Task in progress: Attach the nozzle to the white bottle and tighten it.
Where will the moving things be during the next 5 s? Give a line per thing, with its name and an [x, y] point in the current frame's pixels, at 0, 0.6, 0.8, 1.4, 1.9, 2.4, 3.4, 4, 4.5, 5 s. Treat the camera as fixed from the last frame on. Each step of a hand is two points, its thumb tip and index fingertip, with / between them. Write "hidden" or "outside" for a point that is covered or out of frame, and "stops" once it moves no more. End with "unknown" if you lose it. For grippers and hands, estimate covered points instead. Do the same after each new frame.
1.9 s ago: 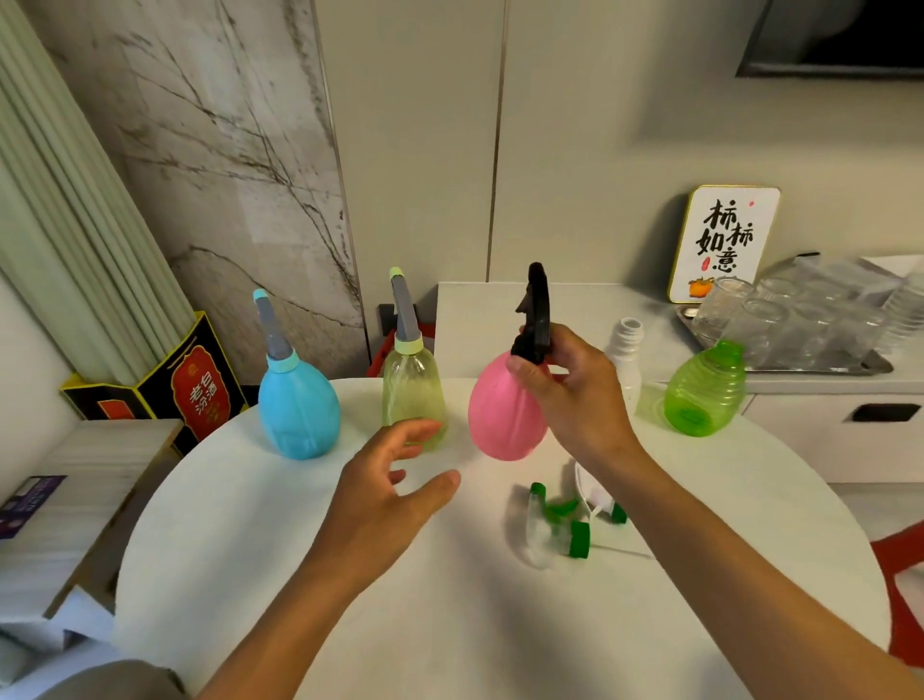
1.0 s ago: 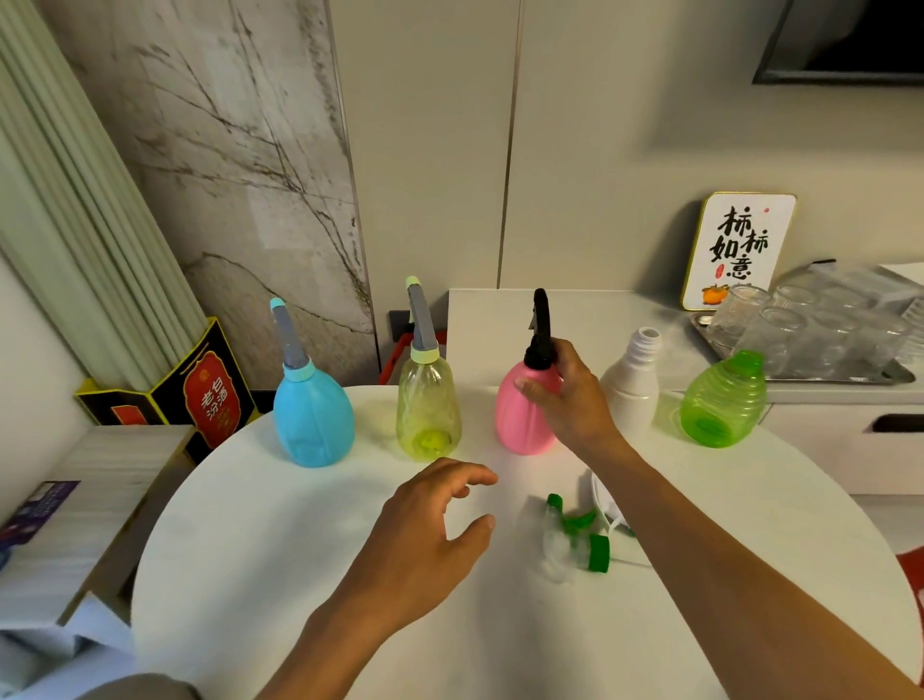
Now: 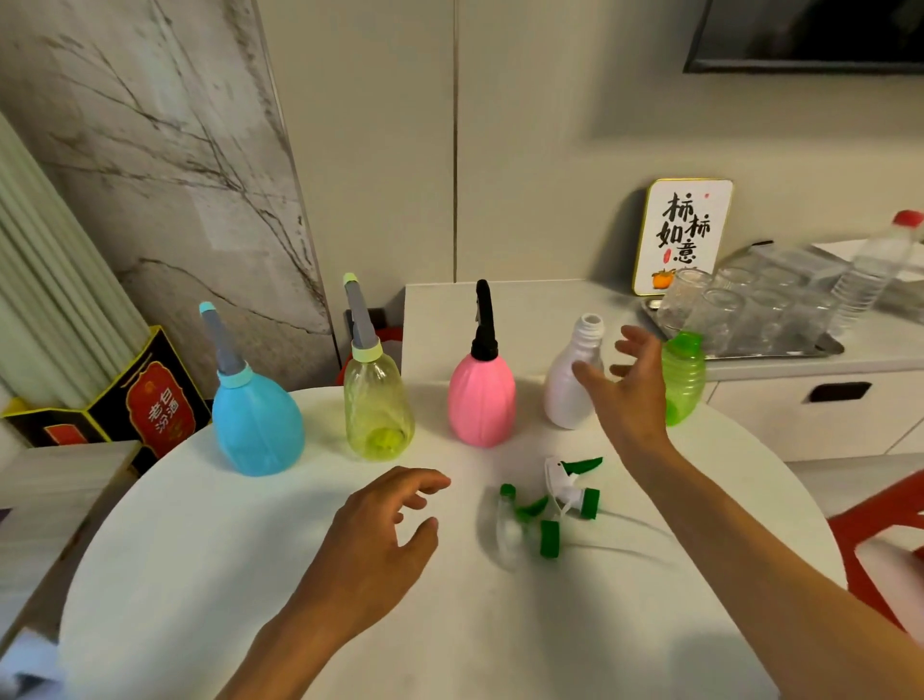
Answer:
white plastic bottle: [573, 377] [592, 366] [536, 473] [441, 496] [440, 508] [450, 515] [440, 514] [425, 530] stops
clear spray nozzle with green trigger: [520, 530] [520, 530] [520, 530] [522, 528] [557, 421] [744, 341] [533, 443] [528, 508] stops
left hand: [437, 519]/[458, 486] [462, 535]/[468, 479] [508, 570]/[465, 438] [484, 556]/[439, 480] [474, 560]/[433, 487] [471, 564]/[436, 487] [459, 559]/[429, 477] [418, 578]/[421, 488] [409, 584]/[418, 490] [414, 586]/[420, 489]
right hand: [572, 364]/[616, 333] [574, 361]/[597, 332] [522, 487]/[533, 423] [537, 539]/[535, 508] [548, 458]/[564, 439] [727, 355]/[706, 344] [508, 486]/[510, 442] [500, 531]/[505, 496] [495, 531]/[507, 477] [498, 521]/[509, 470]

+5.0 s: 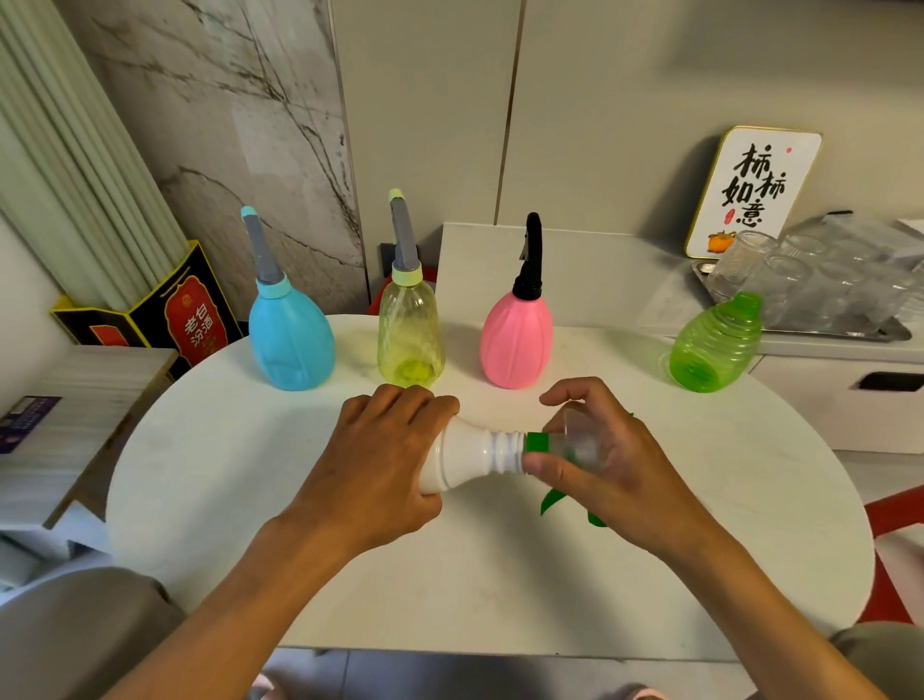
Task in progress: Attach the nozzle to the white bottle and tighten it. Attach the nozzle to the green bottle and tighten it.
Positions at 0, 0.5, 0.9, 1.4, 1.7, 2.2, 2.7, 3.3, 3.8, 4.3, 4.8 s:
white plastic bottle: [452, 455] [456, 458] [456, 464] [512, 541] [508, 525] [493, 554] [510, 544] [504, 520] [641, 323] [615, 339] [628, 337]
clear spray nozzle with green trigger: [569, 446] [575, 444] [576, 450] [539, 331] [577, 359] [584, 368] [586, 351] [570, 351] [745, 206] [661, 247] [664, 245]
left hand: [435, 506]/[449, 416] [437, 507]/[454, 418] [435, 511]/[455, 421] [514, 542]/[554, 481] [548, 529]/[542, 474] [526, 535]/[543, 510] [544, 522]/[558, 491] [538, 512]/[546, 468] [510, 451]/[500, 412] [519, 462]/[519, 428] [499, 456]/[498, 419]
right hand: [529, 453]/[544, 406] [533, 444]/[543, 412] [533, 452]/[542, 418] [583, 408]/[534, 391] [570, 399]/[530, 389] [570, 405]/[525, 391] [571, 395]/[540, 398] [552, 420]/[519, 395] [654, 276]/[682, 257] [615, 304]/[648, 295] [635, 339]/[677, 299]

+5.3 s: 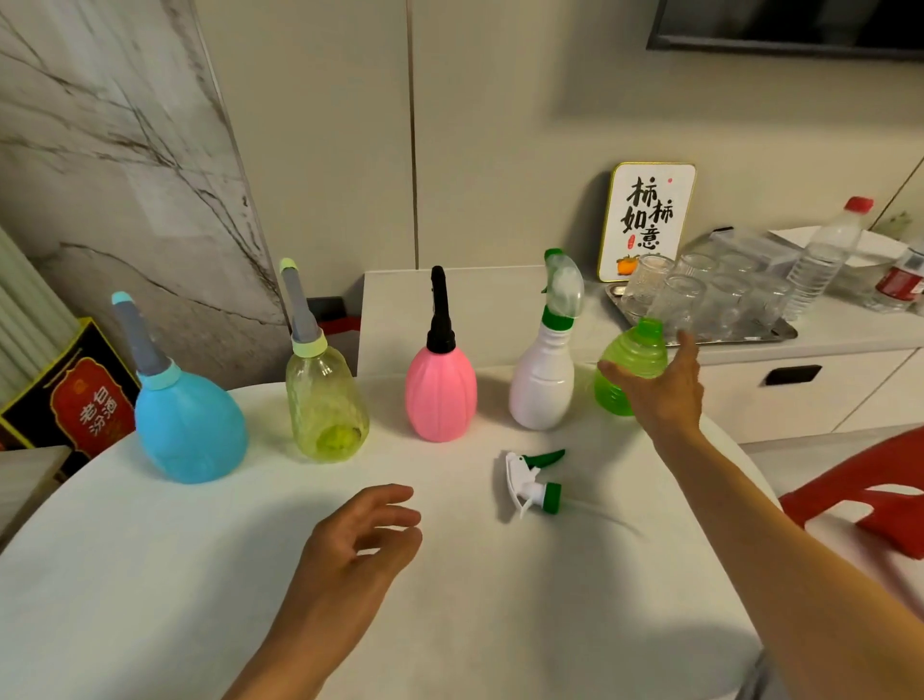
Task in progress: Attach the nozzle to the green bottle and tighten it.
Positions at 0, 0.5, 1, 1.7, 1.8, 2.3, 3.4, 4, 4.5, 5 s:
green ribbed bottle: [631, 367] [608, 403] [389, 505] [440, 543] [438, 544] [434, 533] [364, 562] [371, 549] [381, 550] [387, 551]
white spray nozzle with green tip: [528, 482] [528, 482] [529, 484] [670, 348] [674, 344] [509, 417] [501, 514] [505, 511] [510, 518] [516, 527]
left hand: [414, 535]/[418, 500] [458, 563]/[443, 488] [444, 559]/[387, 440] [482, 619]/[434, 479] [479, 617]/[432, 479] [467, 608]/[426, 471] [375, 623]/[401, 479] [377, 598]/[398, 472] [375, 596]/[404, 476] [379, 599]/[409, 479]
right hand: [601, 364]/[669, 338] [591, 399]/[609, 371] [535, 493]/[542, 465] [673, 370]/[643, 344] [674, 368]/[645, 342] [498, 448]/[488, 427] [474, 540]/[462, 502] [468, 522]/[466, 476] [461, 520]/[466, 459] [468, 510]/[467, 463]

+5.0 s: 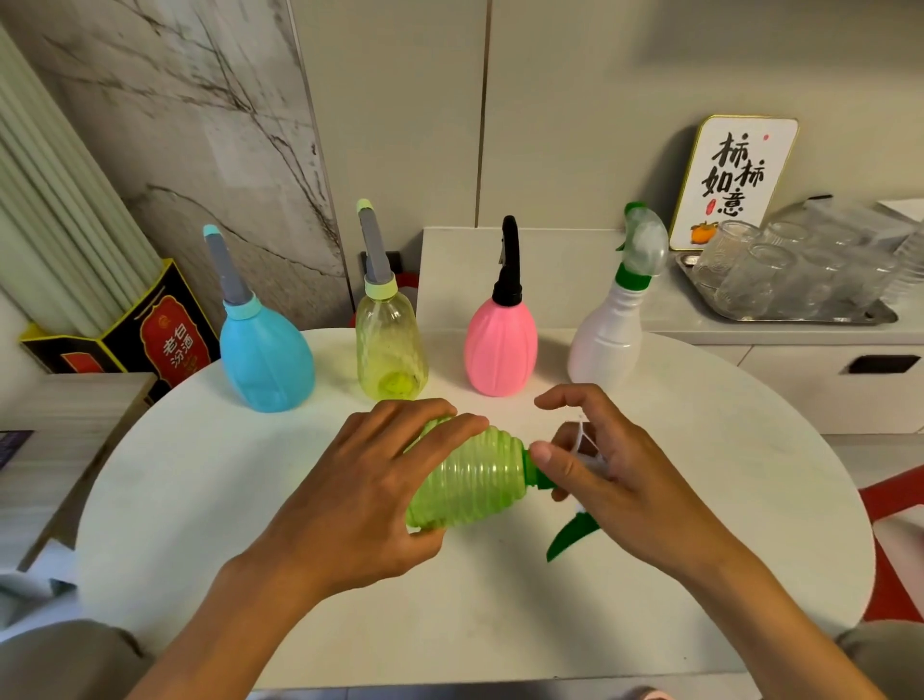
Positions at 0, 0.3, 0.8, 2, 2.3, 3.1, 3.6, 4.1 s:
green ribbed bottle: [465, 478] [471, 483] [484, 484] [515, 514] [522, 497] [519, 503] [525, 489] [731, 351]
white spray nozzle with green tip: [586, 475] [587, 486] [613, 495] [618, 360] [604, 352] [604, 355] [588, 351] [790, 244]
left hand: [440, 530]/[476, 421] [443, 534]/[481, 426] [483, 543]/[500, 429] [494, 502]/[560, 493] [525, 534]/[533, 460] [501, 494]/[560, 489] [512, 498]/[529, 458] [498, 475]/[510, 478]
right hand: [537, 454]/[536, 410] [535, 449]/[534, 419] [544, 450]/[551, 416] [600, 396]/[560, 373] [595, 390]/[565, 378] [600, 384]/[559, 371] [567, 399]/[537, 372] [737, 304]/[752, 271]

